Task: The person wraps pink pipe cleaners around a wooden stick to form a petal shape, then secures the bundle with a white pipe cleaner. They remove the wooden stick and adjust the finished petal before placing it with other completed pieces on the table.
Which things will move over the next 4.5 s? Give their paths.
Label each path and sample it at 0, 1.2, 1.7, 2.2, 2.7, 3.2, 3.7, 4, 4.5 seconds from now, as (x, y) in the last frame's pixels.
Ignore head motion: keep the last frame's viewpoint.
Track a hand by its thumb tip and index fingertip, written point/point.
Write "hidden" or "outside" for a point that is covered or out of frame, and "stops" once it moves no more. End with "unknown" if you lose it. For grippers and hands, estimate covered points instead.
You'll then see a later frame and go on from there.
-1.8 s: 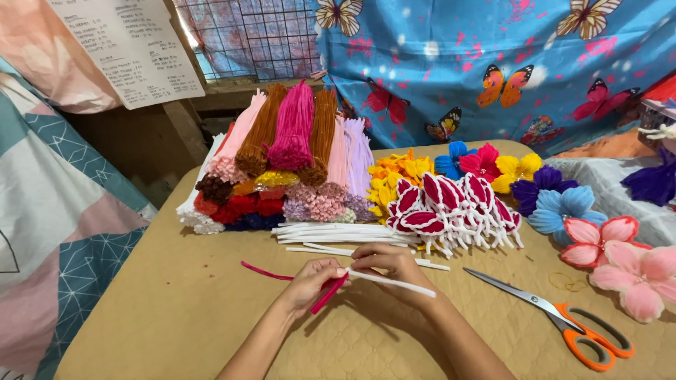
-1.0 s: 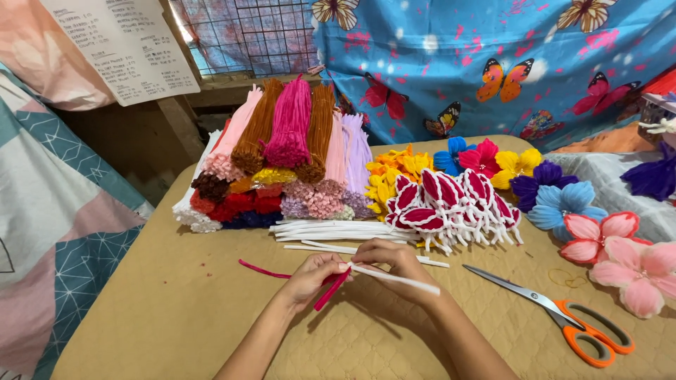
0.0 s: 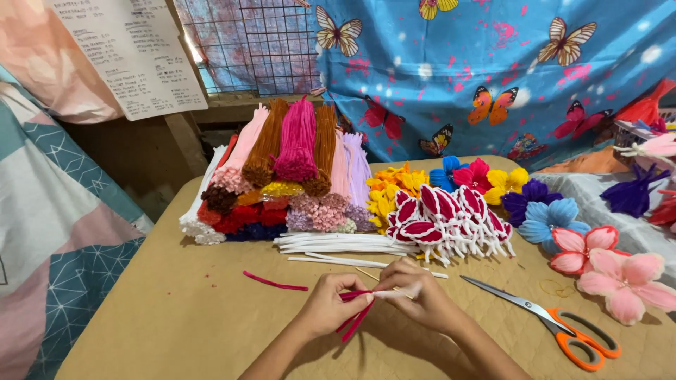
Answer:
pink and white pipe cleaner petal: (362, 306) (373, 317) (374, 319) (359, 315) (351, 295) (348, 297) (352, 294) (368, 322) (363, 312)
thin wooden stick: (369, 274) (361, 300) (364, 306) (362, 299) (352, 279) (348, 281) (352, 276) (368, 305) (361, 298)
left hand: (372, 295)/(366, 302) (371, 309)/(372, 303) (373, 306)/(371, 311) (357, 297)/(357, 305) (347, 278)/(348, 286) (345, 281)/(344, 287) (349, 278)/(352, 280) (370, 308)/(370, 306) (364, 298)/(361, 299)
right hand: (380, 296)/(370, 295) (400, 295)/(395, 300) (399, 296)/(393, 297) (417, 267)/(413, 261) (403, 289)/(401, 295) (400, 315)/(394, 312) (391, 311)/(389, 308) (394, 270)/(397, 264) (393, 275)/(390, 272)

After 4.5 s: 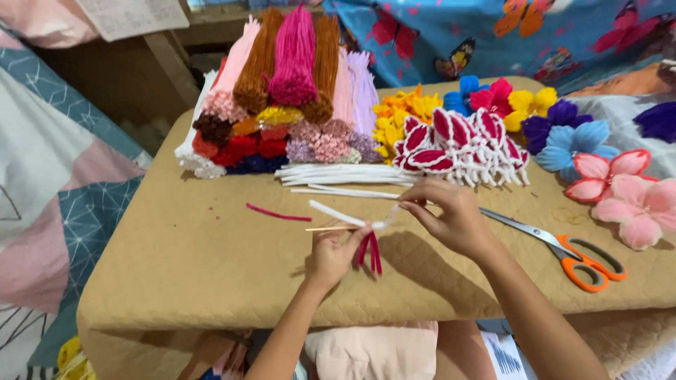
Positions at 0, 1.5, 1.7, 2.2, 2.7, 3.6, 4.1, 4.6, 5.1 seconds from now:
pink and white pipe cleaner petal: (370, 241) (364, 239) (361, 244) (357, 252) (358, 246) (389, 243) (393, 244) (385, 251) (390, 249)
thin wooden stick: (368, 227) (361, 227) (367, 227) (364, 235) (360, 227) (384, 228) (385, 232) (377, 245) (381, 236)
left hand: (371, 227)/(367, 228) (363, 233)/(364, 224) (359, 228)/(365, 229) (359, 233)/(364, 233) (358, 228)/(362, 229) (343, 221)/(309, 193) (340, 230)/(342, 206) (350, 212)/(350, 212) (368, 233)/(356, 237)
right hand: (402, 203)/(398, 200) (400, 214)/(396, 211) (394, 223)/(392, 223) (391, 225)/(392, 237) (425, 199)/(411, 200) (387, 235)/(384, 238) (392, 235)/(395, 239) (388, 243)/(387, 246) (391, 238)/(385, 241)

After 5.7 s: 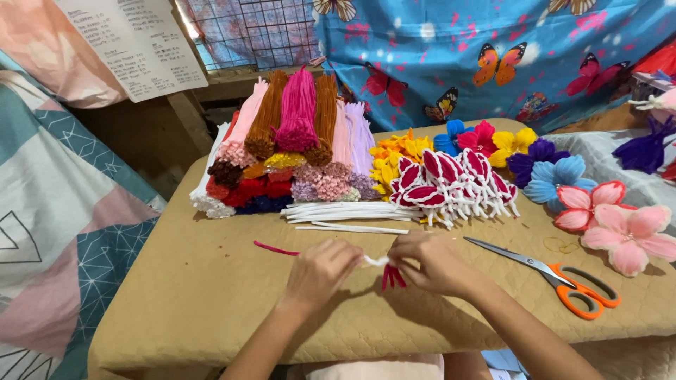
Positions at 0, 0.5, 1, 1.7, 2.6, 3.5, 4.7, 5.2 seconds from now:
pink and white pipe cleaner petal: (389, 270) (388, 288) (389, 280) (387, 267) (376, 267) (365, 275) (367, 289) (388, 283)
thin wooden stick: (378, 262) (374, 281) (376, 272) (379, 259) (386, 264) (359, 260) (406, 249) (406, 249)
left hand: (358, 260)/(359, 255) (352, 257)/(351, 255) (359, 261)/(358, 263) (365, 264)/(361, 261) (361, 263)/(363, 275) (360, 264)/(363, 258) (379, 287)/(334, 218) (356, 267)/(354, 275)
right hand: (396, 261)/(389, 263) (386, 276)/(382, 278) (391, 268)/(384, 270) (398, 261)/(393, 263) (397, 262)/(391, 262) (403, 256)/(397, 252) (373, 284)/(369, 281) (390, 277)/(392, 276)

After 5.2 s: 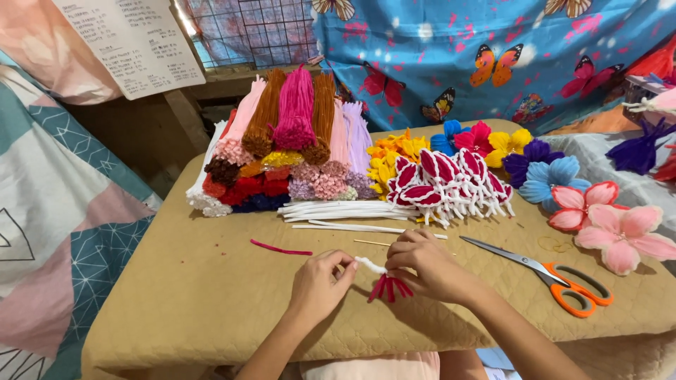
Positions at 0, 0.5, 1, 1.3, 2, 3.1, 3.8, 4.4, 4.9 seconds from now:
pink and white pipe cleaner petal: (386, 281) (387, 278) (401, 273) (388, 294) (373, 286) (385, 295) (380, 304) (387, 332) (378, 314)
left hand: (354, 264)/(352, 273) (362, 273)/(354, 276) (355, 310)/(348, 321) (375, 289)/(366, 252) (361, 264)/(357, 279) (385, 280)/(387, 281) (390, 307)/(400, 298) (405, 337)/(410, 353) (399, 332)/(419, 353)
right hand: (388, 275)/(390, 274) (391, 266)/(390, 265) (404, 251)/(403, 254) (386, 277)/(388, 280) (411, 279)/(413, 282) (391, 277)/(395, 280) (379, 282)/(381, 290) (388, 315)/(374, 326) (378, 291)/(384, 297)

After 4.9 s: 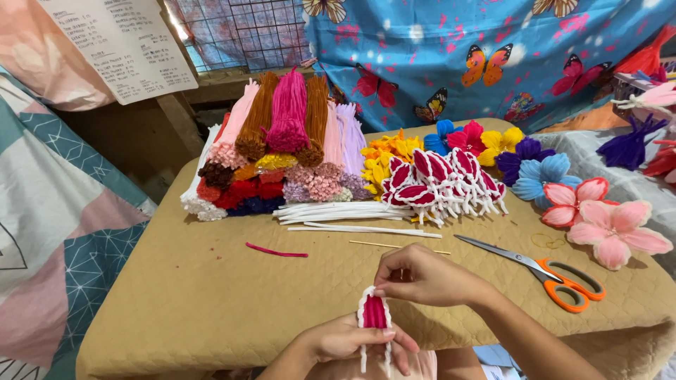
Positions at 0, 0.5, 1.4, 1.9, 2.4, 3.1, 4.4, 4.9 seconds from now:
pink and white pipe cleaner petal: (374, 315) (336, 287) (333, 285) (330, 285) (332, 287) (358, 296) (365, 343) (359, 283)
left hand: (395, 332)/(416, 352) (355, 277)/(376, 255) (351, 269)/(357, 236) (348, 268)/(348, 235) (355, 271)/(368, 238) (352, 286)/(364, 279) (383, 338)/(374, 344) (360, 285)/(350, 286)
right hand: (374, 292)/(380, 297) (374, 287)/(376, 279) (373, 285)/(355, 274) (361, 298)/(358, 269) (367, 288)/(365, 283) (386, 284)/(382, 282) (409, 316)/(412, 322) (375, 303)/(369, 294)

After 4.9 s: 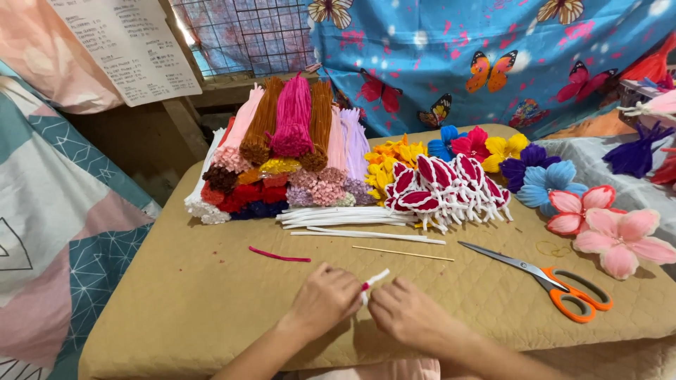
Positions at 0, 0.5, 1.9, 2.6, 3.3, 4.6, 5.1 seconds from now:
pink and white pipe cleaner petal: (361, 289) (353, 286) (370, 306) (376, 269) (377, 268) (419, 201) (419, 201)
pair of white pipe cleaners: (369, 234) (369, 234) (369, 234) (369, 234) (369, 234) (367, 236) (347, 211)
left hand: (362, 291)/(353, 293) (355, 287)/(344, 295) (366, 306)/(359, 308) (383, 284)/(379, 291) (387, 277)/(385, 271) (336, 245)/(339, 239) (332, 248)/(333, 239)
right hand: (377, 310)/(372, 301) (374, 294)/(374, 298) (372, 303)/(371, 298) (381, 291)/(376, 296) (386, 290)/(383, 294) (373, 239)/(376, 233) (381, 223)/(387, 226)

